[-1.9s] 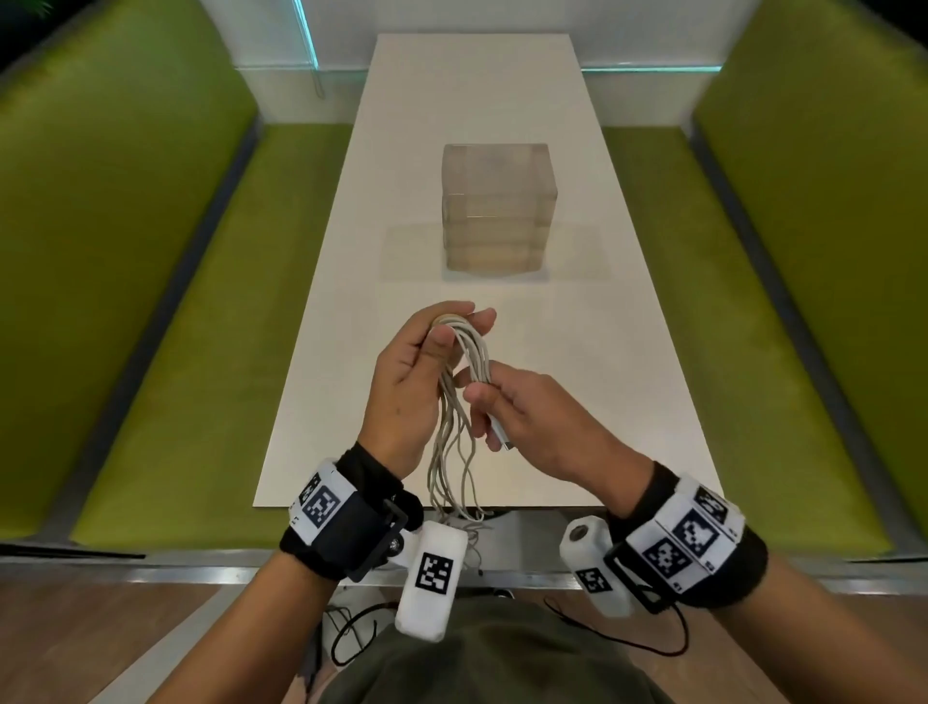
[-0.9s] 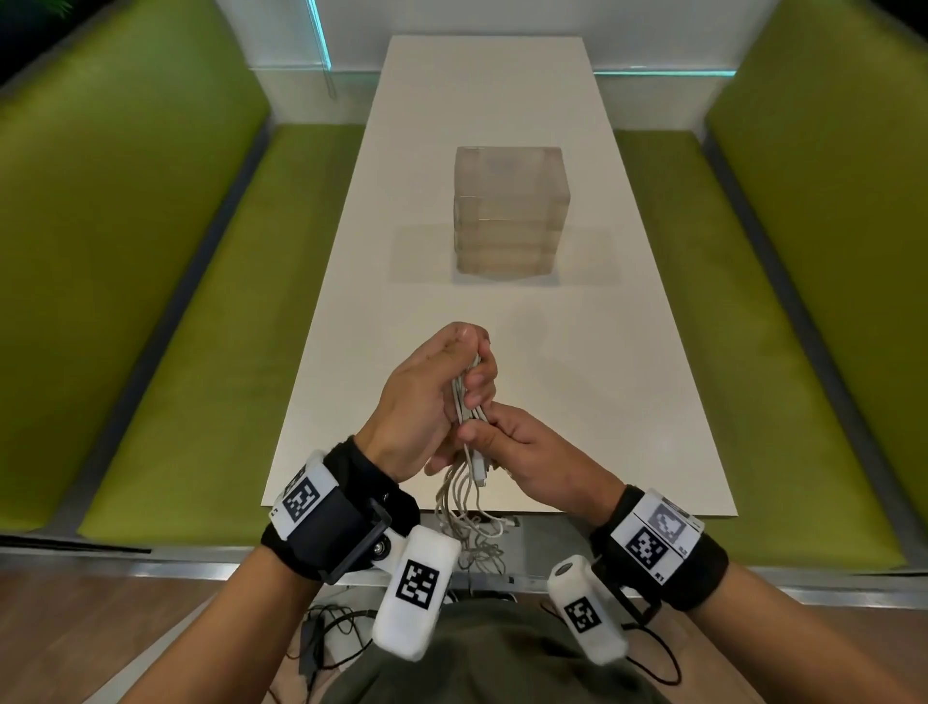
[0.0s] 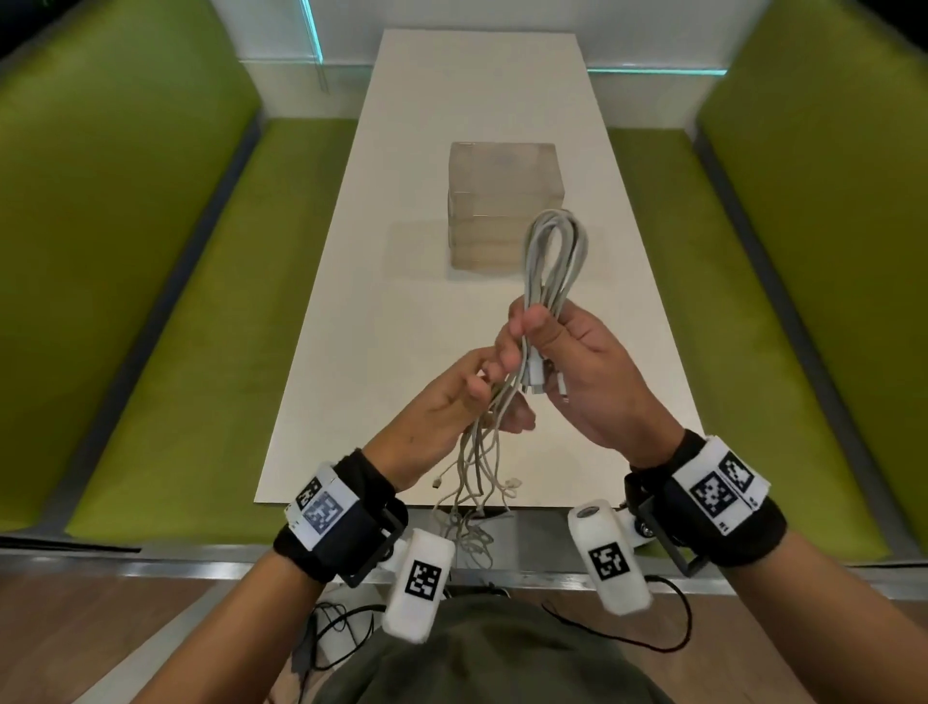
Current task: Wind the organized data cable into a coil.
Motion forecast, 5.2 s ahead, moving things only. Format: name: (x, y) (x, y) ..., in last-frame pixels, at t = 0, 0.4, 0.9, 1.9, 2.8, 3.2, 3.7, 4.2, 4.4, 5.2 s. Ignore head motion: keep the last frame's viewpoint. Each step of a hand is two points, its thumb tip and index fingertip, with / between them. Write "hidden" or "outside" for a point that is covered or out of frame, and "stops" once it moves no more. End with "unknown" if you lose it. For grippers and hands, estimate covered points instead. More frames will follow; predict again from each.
bundle of white data cables: (536, 327) (529, 315) (529, 365) (546, 330) (494, 447) (499, 393) (527, 356) (485, 481) (485, 459) (493, 477)
left hand: (494, 371)/(526, 359) (536, 408)/(521, 428) (497, 455)/(467, 486) (525, 453)/(513, 467) (465, 426)/(476, 476) (521, 446)/(548, 460) (509, 453)/(490, 487) (505, 444)/(492, 504) (507, 471)/(474, 497) (503, 487)/(475, 510)
right hand: (524, 307)/(508, 344) (509, 322)/(498, 351) (524, 385)/(526, 413) (537, 349)/(536, 379) (530, 461)/(552, 467) (498, 411)/(515, 441) (518, 378)/(530, 410) (517, 469)/(531, 481) (517, 457)/(516, 467) (489, 494)/(506, 499)

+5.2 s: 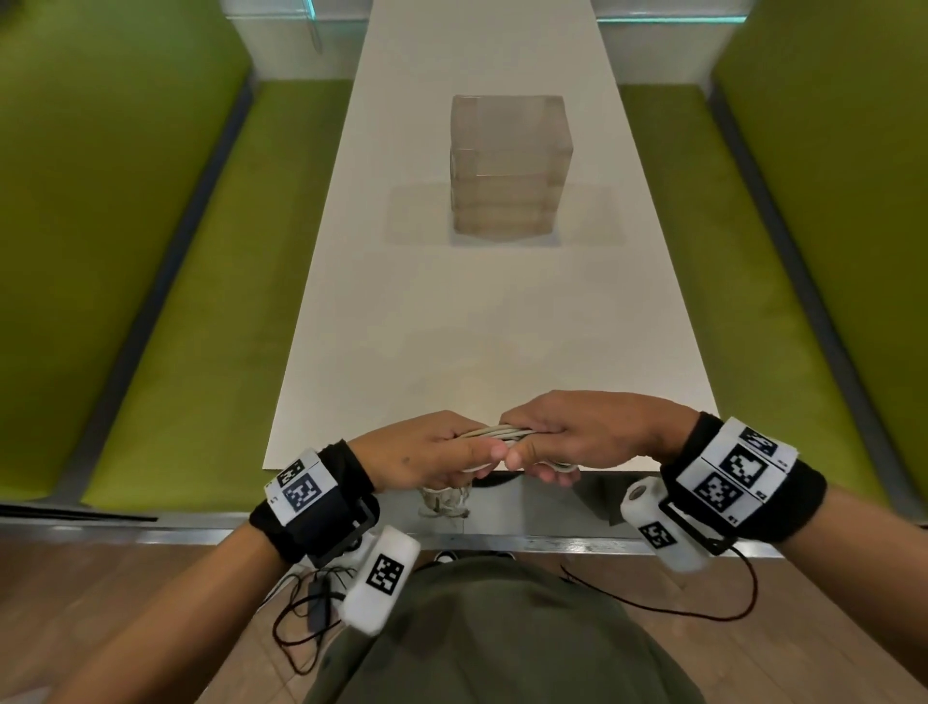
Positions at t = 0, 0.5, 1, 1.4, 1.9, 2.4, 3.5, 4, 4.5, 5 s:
bundle of white data cables: (500, 438) (500, 354) (507, 320) (524, 287) (455, 355) (442, 353) (455, 385) (498, 305) (545, 301) (517, 273)
left hand: (510, 448)/(482, 472) (481, 407)/(490, 437) (511, 405)/(525, 390) (499, 381)/(491, 409) (428, 319)/(464, 304) (461, 306)/(473, 318) (477, 308)/(459, 370) (520, 419)/(508, 380) (475, 422)/(456, 458) (531, 397)/(533, 409)
right hand: (496, 455)/(513, 461) (517, 353)/(552, 364) (533, 325)/(572, 338) (553, 293)/(598, 309) (456, 359)/(454, 362) (444, 367)/(441, 377) (430, 411)/(444, 453) (467, 322)/(477, 358) (519, 326)/(534, 350) (481, 298)/(503, 336)

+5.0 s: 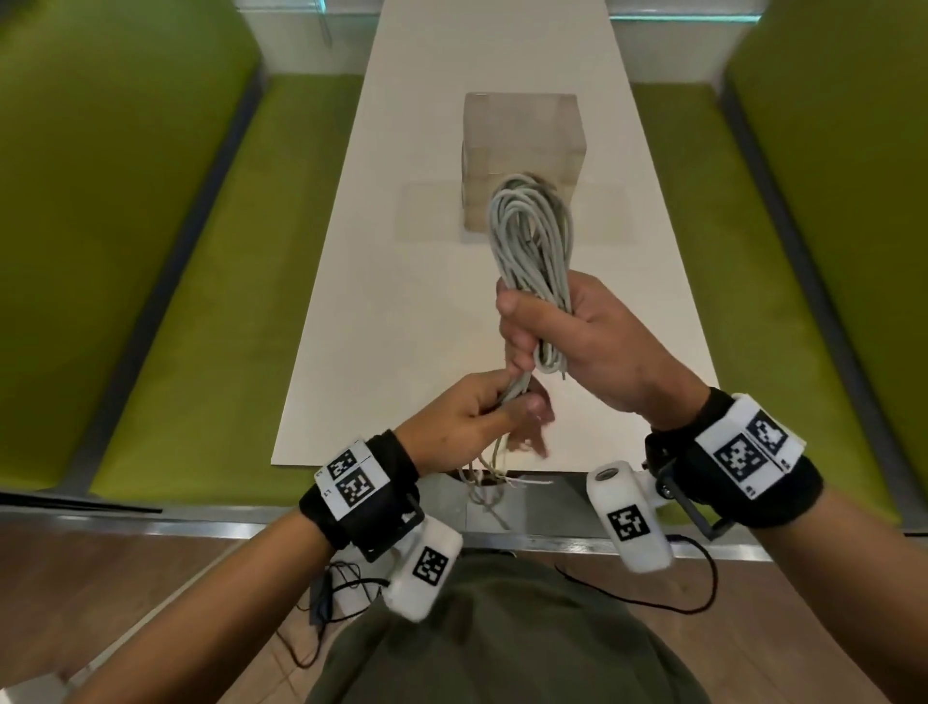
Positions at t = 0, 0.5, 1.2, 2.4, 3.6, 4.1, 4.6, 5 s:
bundle of white data cables: (534, 273) (512, 415) (491, 451) (508, 428) (542, 334) (493, 349) (487, 350) (483, 395)
left hand: (545, 398)/(546, 409) (474, 387)/(509, 451) (515, 460)/(507, 483) (521, 443)/(491, 457) (426, 308)/(463, 320) (456, 330)/(498, 327) (498, 332)/(509, 315) (519, 342)/(518, 326)
right hand: (498, 297)/(519, 336) (529, 440)/(540, 445) (497, 476)/(502, 444) (491, 452)/(513, 448) (532, 371)/(566, 391) (470, 374)/(482, 374) (454, 379)/(459, 360) (445, 430)/(455, 443)

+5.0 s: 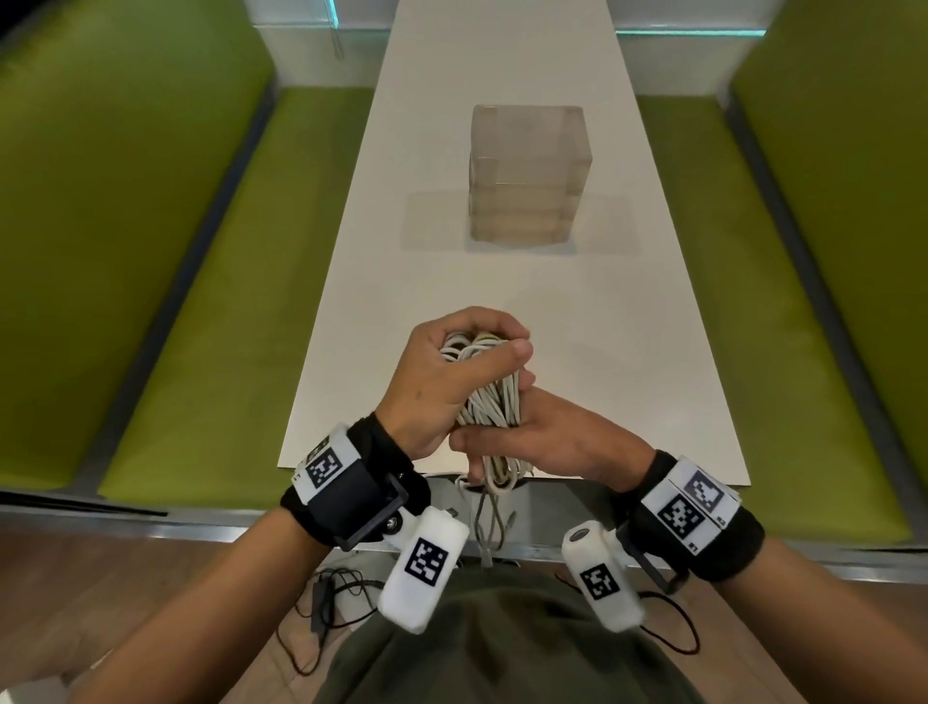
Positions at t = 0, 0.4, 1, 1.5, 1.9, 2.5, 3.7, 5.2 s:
bundle of white data cables: (489, 399) (489, 407) (532, 347) (611, 261) (600, 269) (531, 380) (529, 452) (476, 349)
left hand: (524, 347)/(523, 331) (527, 328)/(513, 352) (500, 368)/(490, 301) (508, 407)/(504, 434) (502, 408)/(500, 429) (513, 404)/(511, 433) (535, 475)/(531, 483) (430, 302)/(483, 310)
right hand: (451, 433)/(460, 446) (461, 428)/(441, 428) (495, 365)/(477, 393) (563, 282)/(568, 299) (554, 297)/(572, 332) (531, 444)/(532, 430) (530, 493)/(543, 472) (455, 380)/(473, 390)

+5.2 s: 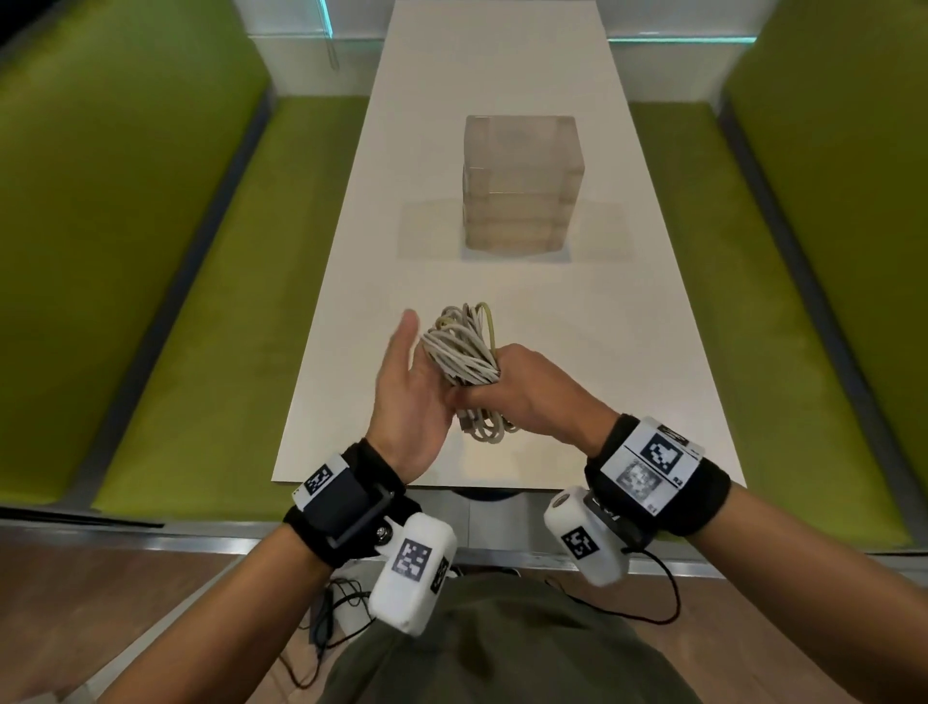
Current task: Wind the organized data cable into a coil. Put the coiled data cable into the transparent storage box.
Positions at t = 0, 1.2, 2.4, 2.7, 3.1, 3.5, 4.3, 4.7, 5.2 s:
bundle of white data cables: (468, 363) (467, 402) (443, 352) (411, 282) (396, 294) (437, 310) (436, 326) (440, 324) (451, 325)
transparent storage box with drawers: (521, 184) (521, 184) (521, 184) (521, 184) (520, 180) (512, 249) (524, 283) stops
clear drawer with yellow handle: hidden hidden hidden hidden hidden (509, 272) (515, 350) (512, 362) (514, 399)
left hand: (421, 317)/(475, 323) (499, 348)/(482, 350) (484, 337)/(477, 334) (428, 294)/(413, 282) (407, 297)/(423, 251) (445, 326)/(455, 239) (467, 349)/(475, 294) (470, 348)/(476, 291) (476, 345)/(476, 292)
right hand: (448, 395)/(466, 404) (437, 429)/(445, 442) (427, 389)/(408, 378) (459, 240)/(468, 202) (462, 190)/(486, 179) (536, 282)/(540, 272) (511, 407)/(502, 367) (514, 421)/(505, 403) (516, 443)/(500, 436)

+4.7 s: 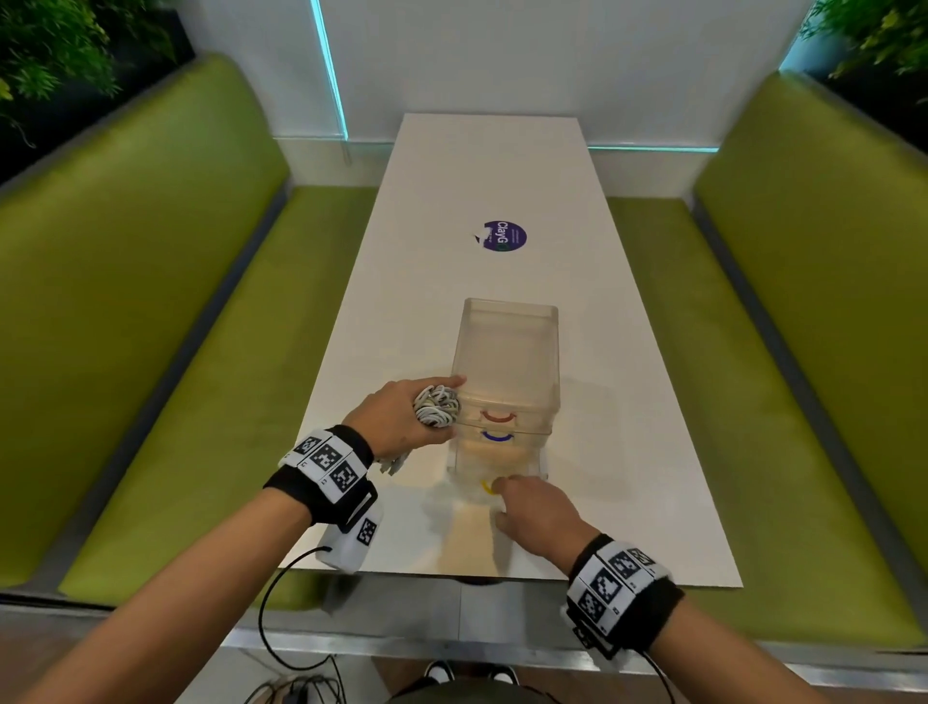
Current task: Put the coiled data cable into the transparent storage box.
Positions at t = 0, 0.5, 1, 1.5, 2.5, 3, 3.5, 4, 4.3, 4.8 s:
bundle of white data cables: (432, 409) (443, 411) (445, 415) (453, 410) (495, 454) (500, 461) (496, 470) (499, 480) (499, 474) (499, 468)
clear drawer with yellow handle: (496, 459) (496, 497) stops
left hand: (460, 433)/(467, 378) (465, 431)/(467, 379) (485, 427)/(481, 390) (486, 390)/(490, 379) (484, 409)/(484, 367) (485, 403)/(480, 366) (489, 408)/(483, 371) (484, 408)/(481, 371) stops
right hand: (503, 506)/(495, 485) (506, 529)/(490, 521) (464, 521)/(480, 470) (443, 468)/(445, 423) (529, 479)/(528, 464) (475, 515)/(520, 445) (479, 509)/(509, 468) (526, 498)/(533, 491) (491, 508)/(492, 481) (503, 513)/(485, 459)

